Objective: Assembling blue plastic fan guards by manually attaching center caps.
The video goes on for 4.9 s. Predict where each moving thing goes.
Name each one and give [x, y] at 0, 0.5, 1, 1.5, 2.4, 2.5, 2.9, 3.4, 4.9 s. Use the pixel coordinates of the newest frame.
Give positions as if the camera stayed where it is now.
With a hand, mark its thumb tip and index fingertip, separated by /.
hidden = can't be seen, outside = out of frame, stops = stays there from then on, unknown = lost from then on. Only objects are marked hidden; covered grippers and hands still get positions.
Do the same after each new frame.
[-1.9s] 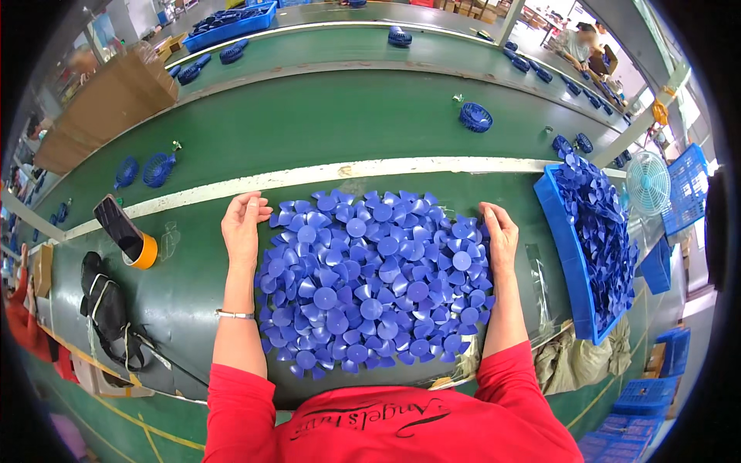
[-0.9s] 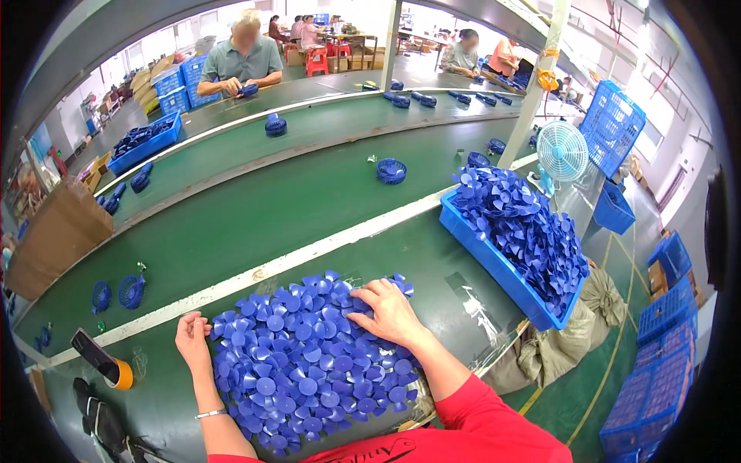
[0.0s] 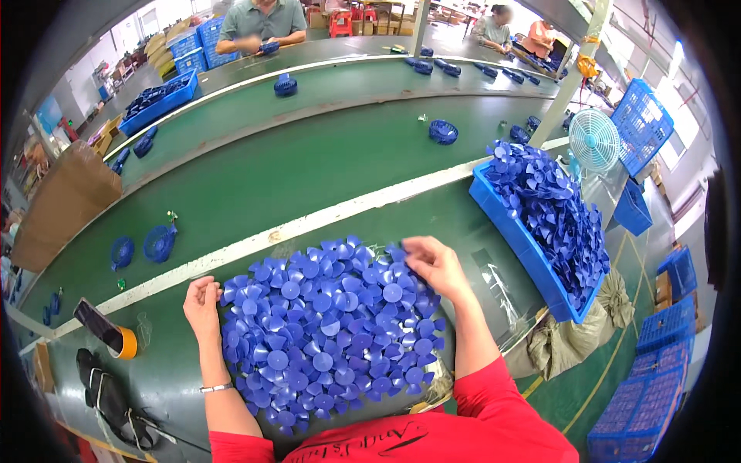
blue round fan guard: [160, 242] [160, 242] [160, 242] [193, 225] [275, 375] [242, 399] [222, 384] [295, 381] [435, 128]
blue round fan guard: [122, 251] [122, 251] [122, 251] [122, 251] [122, 251] [122, 251] [122, 251] [122, 251] [253, 186]
blue fan blade cap: hidden hidden hidden hidden [427, 232] [425, 232] [450, 232] hidden hidden
left hand: [210, 283]/[212, 278] [217, 282]/[216, 277] [181, 253]/[180, 256] [193, 230]/[196, 234] [231, 322]/[240, 299] [237, 333]/[240, 307] [259, 322]/[260, 301] [304, 335]/[300, 304] [241, 196]/[230, 187]
right hand: [412, 263]/[406, 245] [420, 256]/[404, 243] [433, 248]/[430, 229] [431, 245]/[419, 226] [434, 239]/[435, 220] [430, 238]/[433, 224] [457, 241]/[456, 226] [325, 358]/[318, 334] [406, 239]/[409, 219]

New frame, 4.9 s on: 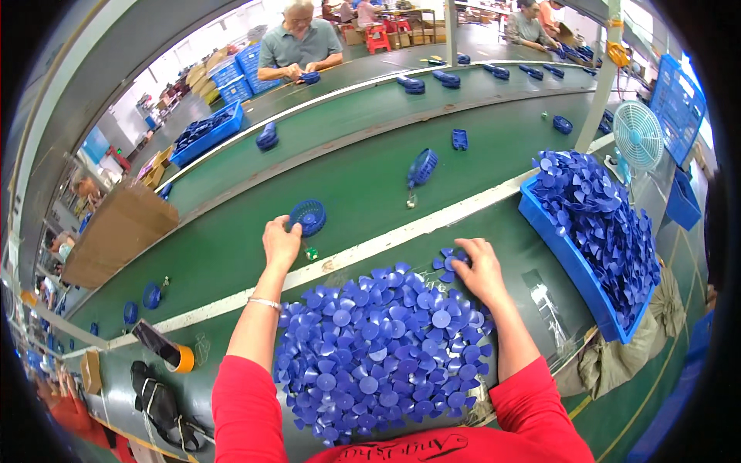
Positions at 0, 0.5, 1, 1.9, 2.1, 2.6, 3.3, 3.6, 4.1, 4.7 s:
blue round fan guard: [307, 216] [318, 215] [366, 314] [347, 358] [369, 255] [373, 191] stops
blue round fan guard: [152, 295] [152, 295] [152, 295] [152, 295] [152, 295] [152, 295] [216, 265] [226, 259] [273, 270] [384, 355]
blue fan blade cap: [459, 258] [451, 271] [388, 306] hidden hidden hidden hidden hidden hidden hidden
blue fan blade cap: hidden hidden hidden hidden hidden hidden [498, 280] [504, 290] [509, 301] hidden
left hand: [297, 225]/[285, 216] [311, 225]/[313, 219] [341, 290]/[352, 281] [386, 332]/[367, 311] [307, 280]/[293, 263] [191, 282]/[201, 293] [207, 274]/[215, 283] [219, 269]/[227, 273] [243, 284]/[259, 284] [379, 371]/[365, 348]
right hand: [457, 263]/[460, 243] [449, 282]/[451, 262] [388, 324]/[393, 299] [379, 338]/[396, 317] [400, 247]/[409, 232] [488, 321]/[480, 302] [498, 292]/[506, 273] [508, 301]/[509, 285] [516, 308]/[516, 290] [383, 388]/[376, 369]

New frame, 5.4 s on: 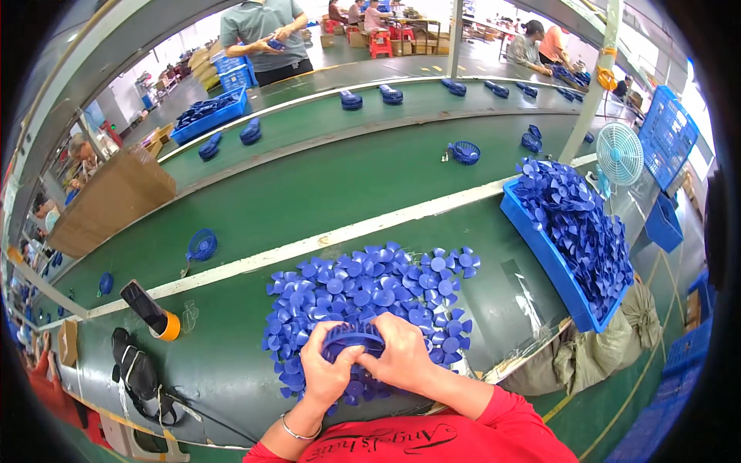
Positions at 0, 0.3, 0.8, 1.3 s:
blue round fan guard: [352, 339] [380, 253] [406, 178] [406, 178]
blue round fan guard: [203, 244] [203, 244] [225, 243] [249, 253]
left hand: [359, 345]/[346, 330] [307, 268]/[301, 252] [221, 248]/[221, 265] [233, 246]/[236, 241]
right hand: [356, 352]/[373, 328] [377, 257]/[387, 240] [466, 271]/[466, 258] [457, 270]/[462, 254]

